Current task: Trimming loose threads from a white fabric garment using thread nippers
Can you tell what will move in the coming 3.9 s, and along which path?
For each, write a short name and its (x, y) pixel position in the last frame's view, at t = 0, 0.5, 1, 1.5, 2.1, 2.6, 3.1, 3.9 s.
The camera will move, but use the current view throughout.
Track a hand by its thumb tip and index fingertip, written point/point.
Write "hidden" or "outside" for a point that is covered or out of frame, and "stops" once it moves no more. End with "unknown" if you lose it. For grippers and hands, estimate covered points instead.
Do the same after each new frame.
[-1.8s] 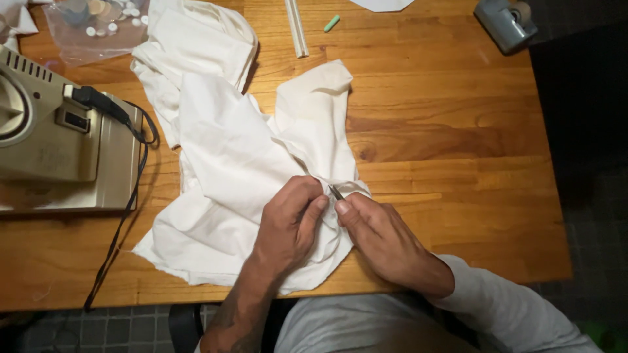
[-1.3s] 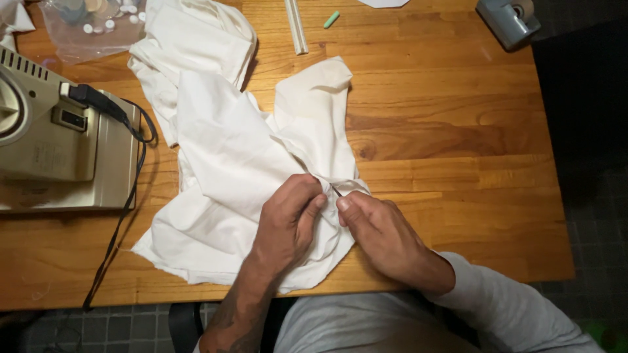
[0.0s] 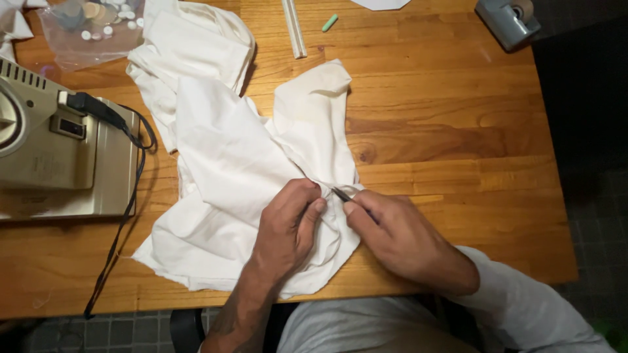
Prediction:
blue thread nippers: (346, 199) (373, 169) (361, 183) (349, 198) (345, 196) (349, 200) (336, 172) (371, 183)
left hand: (322, 197)/(325, 202) (327, 192)/(322, 202) (328, 202)/(328, 209) (323, 201)/(325, 209) (326, 201)/(327, 208) (327, 202)/(325, 209) (328, 187)/(317, 188) (286, 187)/(281, 204)
right hand: (348, 207)/(351, 222) (356, 173)/(357, 172) (370, 208)/(367, 230) (351, 200)/(348, 233) (350, 196)/(347, 228) (352, 202)/(357, 232) (332, 184)/(336, 179) (348, 187)/(353, 191)

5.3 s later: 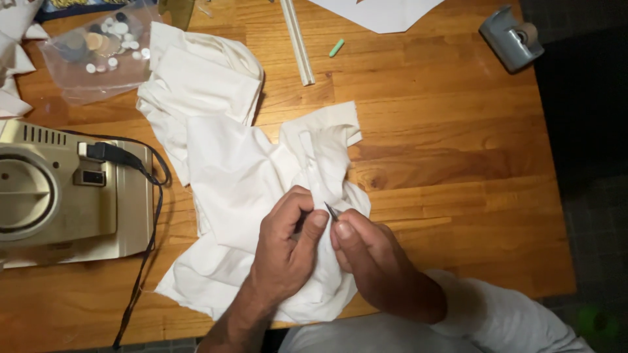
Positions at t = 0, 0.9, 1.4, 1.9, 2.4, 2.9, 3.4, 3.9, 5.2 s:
blue thread nippers: (334, 215) (365, 194) (347, 201) (331, 207) (328, 206) (329, 206) (331, 207) (331, 206) (336, 201)
right hand: (341, 224)/(343, 252) (333, 204)/(340, 203) (349, 242)/(374, 257) (336, 216)/(351, 241) (333, 213)/(347, 240) (333, 211)/(346, 241) (336, 210)/(349, 239) (335, 210)/(350, 239) (340, 205)/(345, 236)

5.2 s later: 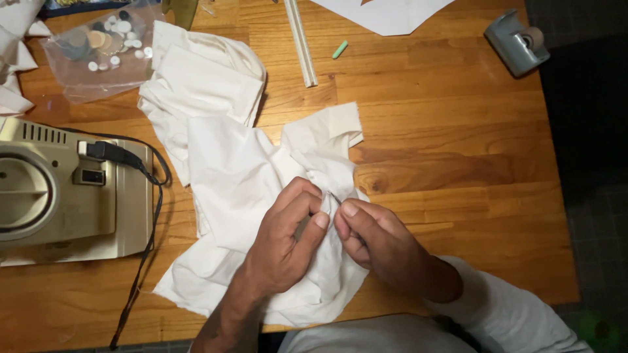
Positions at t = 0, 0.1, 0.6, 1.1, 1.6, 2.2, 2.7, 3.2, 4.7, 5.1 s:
white fabric garment: (269, 214) (270, 214) (268, 214) (266, 216) (261, 228) (277, 216) (272, 215) (268, 213) (266, 213) (264, 218)
blue thread nippers: (339, 203) (338, 202) (330, 205) (338, 206) (361, 173) (372, 159) (361, 172) (336, 190) (332, 179) (361, 172)
left hand: (323, 214)/(321, 226) (325, 215)/(322, 226) (320, 213)/(318, 229) (313, 213)/(310, 229) (329, 194)/(313, 193) (321, 178)/(318, 186) (313, 171)/(307, 180) (309, 172)/(305, 184) (311, 173)/(309, 179) (314, 179)/(316, 183)
right hand: (343, 207)/(348, 239) (343, 207)/(346, 238) (335, 212)/(350, 243) (343, 212)/(358, 247) (331, 187)/(339, 185) (345, 169)/(355, 172) (357, 182)/(365, 197) (342, 191)/(341, 221) (336, 187)/(348, 218) (327, 187)/(342, 173)

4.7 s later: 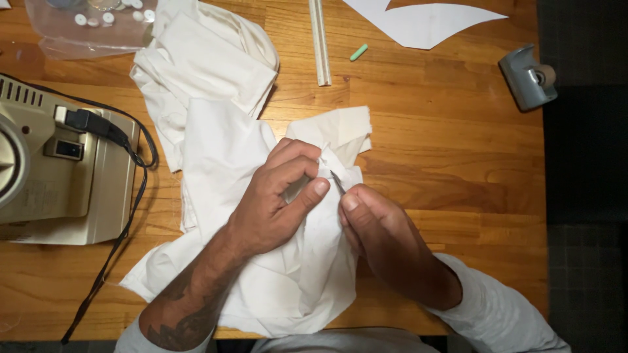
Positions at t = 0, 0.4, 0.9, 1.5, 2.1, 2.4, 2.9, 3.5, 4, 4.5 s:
blue thread nippers: (341, 189) (371, 185) (387, 179) (379, 177) (371, 175) (380, 170) (388, 168) (381, 178) (370, 190) (363, 209)
left hand: (325, 181)/(318, 186) (328, 188)/(326, 191) (328, 190)/(325, 200) (328, 184)/(322, 194) (326, 186)/(320, 182) (328, 188)/(320, 198) (319, 182)/(312, 197) (327, 185)/(322, 182) (319, 207)/(311, 203) (306, 174)/(300, 176)
right hand: (346, 198)/(352, 232) (333, 196)/(350, 183) (361, 179)/(366, 173) (370, 196)/(370, 218) (340, 185)/(352, 152) (347, 169)/(355, 165) (358, 165)/(359, 169) (354, 174)/(355, 177) (344, 189)/(348, 192) (353, 220)/(376, 241)

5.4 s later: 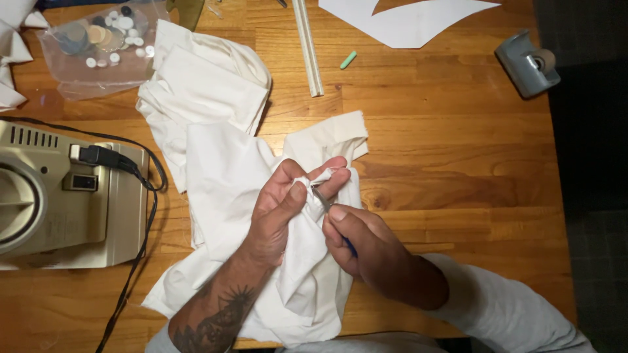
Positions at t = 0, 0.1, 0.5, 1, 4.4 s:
white fabric garment: (267, 230) (267, 230) (266, 232) (268, 231) (331, 253)
left hand: (302, 188)/(299, 192) (305, 189)/(302, 194) (306, 190)/(305, 193) (308, 190)/(307, 196) (104, 319)/(89, 303)
right hand: (331, 211)/(343, 241) (330, 209)/(345, 240) (329, 206)/(342, 236) (331, 207)/(347, 240) (526, 179)/(525, 157)

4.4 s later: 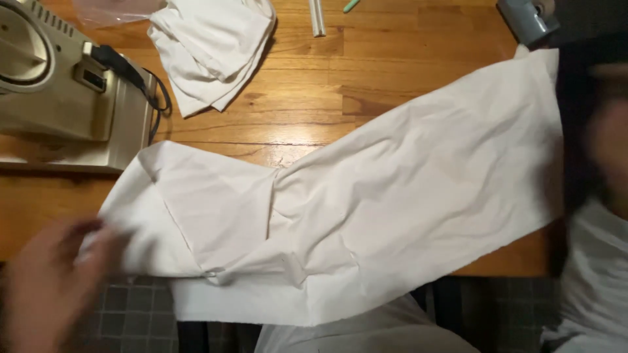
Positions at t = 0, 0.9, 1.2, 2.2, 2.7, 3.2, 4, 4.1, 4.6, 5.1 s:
white fabric garment: (329, 206) (291, 131) (304, 135) (293, 141) (290, 137) stops
blue thread nippers: hidden (449, 44) (343, 136) (316, 129) (329, 137) (308, 130) (297, 97) (295, 99) (292, 110) (292, 125)
left hand: (111, 232)/(98, 216) (230, 135)/(187, 102) (300, 158)/(287, 114) (307, 195)/(299, 111) (304, 199)/(294, 111) (293, 183)/(287, 114) (300, 170)/(275, 89) (299, 170)/(275, 89) (297, 170)/(274, 88) (299, 185)/(285, 97)
right hand: (515, 109)/(514, 88) (445, 47)/(451, 34) (361, 140)/(338, 126) (308, 138)/(300, 138) (313, 151)/(308, 146) (312, 136)/(315, 135) (296, 75)/(298, 64) (296, 74)/(298, 64) (291, 83)/(290, 77) (288, 98)/(286, 95)

